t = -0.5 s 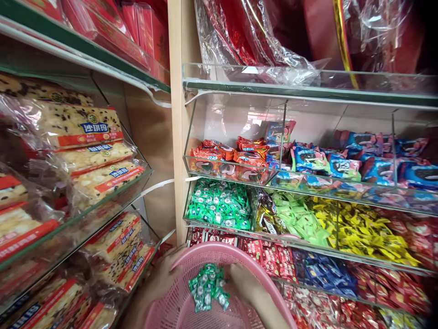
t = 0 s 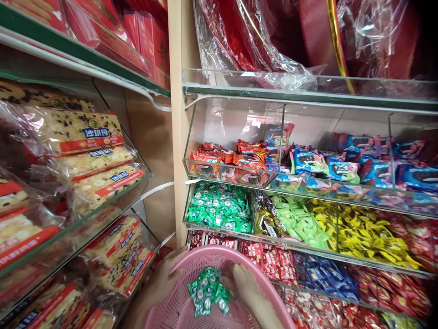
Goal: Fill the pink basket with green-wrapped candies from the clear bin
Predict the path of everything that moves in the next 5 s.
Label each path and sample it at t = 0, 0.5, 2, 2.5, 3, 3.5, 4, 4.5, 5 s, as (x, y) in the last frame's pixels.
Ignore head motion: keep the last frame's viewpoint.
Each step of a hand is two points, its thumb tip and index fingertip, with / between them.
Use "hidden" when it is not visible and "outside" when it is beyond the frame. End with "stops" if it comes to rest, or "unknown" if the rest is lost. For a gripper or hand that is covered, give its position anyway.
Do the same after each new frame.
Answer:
green-wrapped candy: hidden hidden (210, 217) (218, 215) (207, 263) hidden hidden hidden hidden
right hand: (226, 277)/(228, 272) (219, 264)/(219, 266) (212, 220)/(213, 220) (213, 213)/(214, 216) (213, 264)/(212, 267) (225, 268)/(219, 268) (227, 266)/(222, 267) (228, 231)/(227, 239) (231, 224)/(233, 226)

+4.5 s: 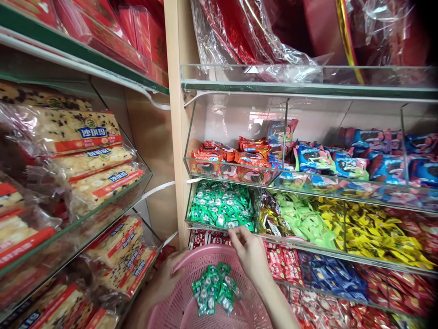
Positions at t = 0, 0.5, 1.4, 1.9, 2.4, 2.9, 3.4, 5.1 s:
pink plastic basket: (219, 297) (219, 297) (219, 297) (222, 298) (220, 297) (223, 294) (219, 282) hidden
green-wrapped candy: (233, 224) (234, 224) (238, 222) (220, 266) hidden hidden hidden hidden
right hand: (231, 231)/(230, 238) (233, 223)/(236, 225) (236, 222)/(235, 226) (226, 258)/(225, 264) (230, 260)/(228, 264) (232, 267)/(230, 269) (226, 233)/(229, 245) (220, 254)/(222, 263)

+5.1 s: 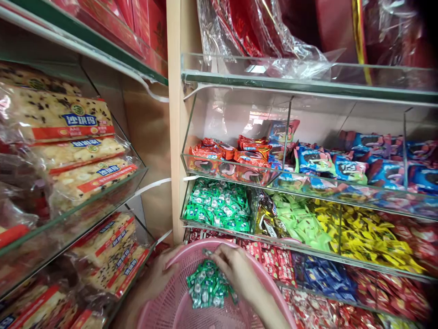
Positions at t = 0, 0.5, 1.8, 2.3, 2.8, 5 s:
green-wrapped candy: hidden hidden (229, 216) (227, 210) (204, 245) hidden
right hand: (215, 254)/(216, 263) (237, 268)/(233, 271) (227, 220)/(230, 215) (232, 215)/(232, 212) (209, 249)/(212, 253) (225, 259)/(226, 263)

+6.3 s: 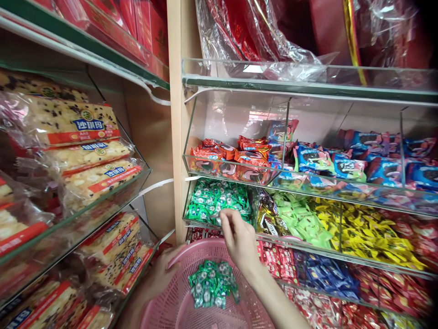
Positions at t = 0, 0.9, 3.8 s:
green-wrapped candy: (219, 219) (221, 265) hidden
right hand: (224, 218)/(219, 216) (228, 261)/(223, 263) (229, 260)/(226, 260)

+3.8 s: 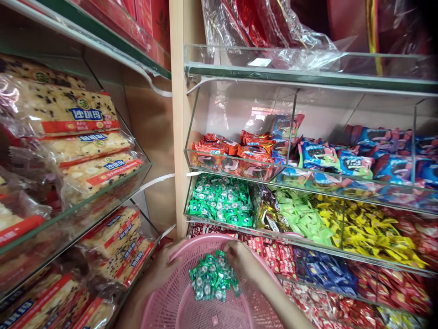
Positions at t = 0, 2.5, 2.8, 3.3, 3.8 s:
right hand: (229, 255)/(226, 255) (218, 264)/(220, 249) (217, 269)/(219, 253) (218, 249)/(220, 249) (236, 214)/(229, 210)

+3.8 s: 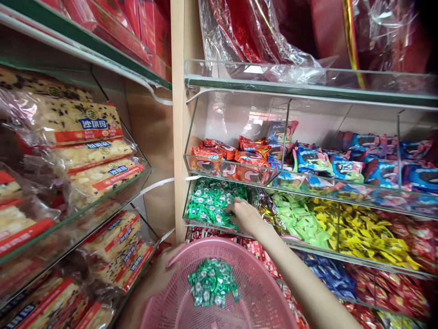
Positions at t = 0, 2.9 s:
right hand: (234, 218)/(227, 213) (222, 213)/(229, 213)

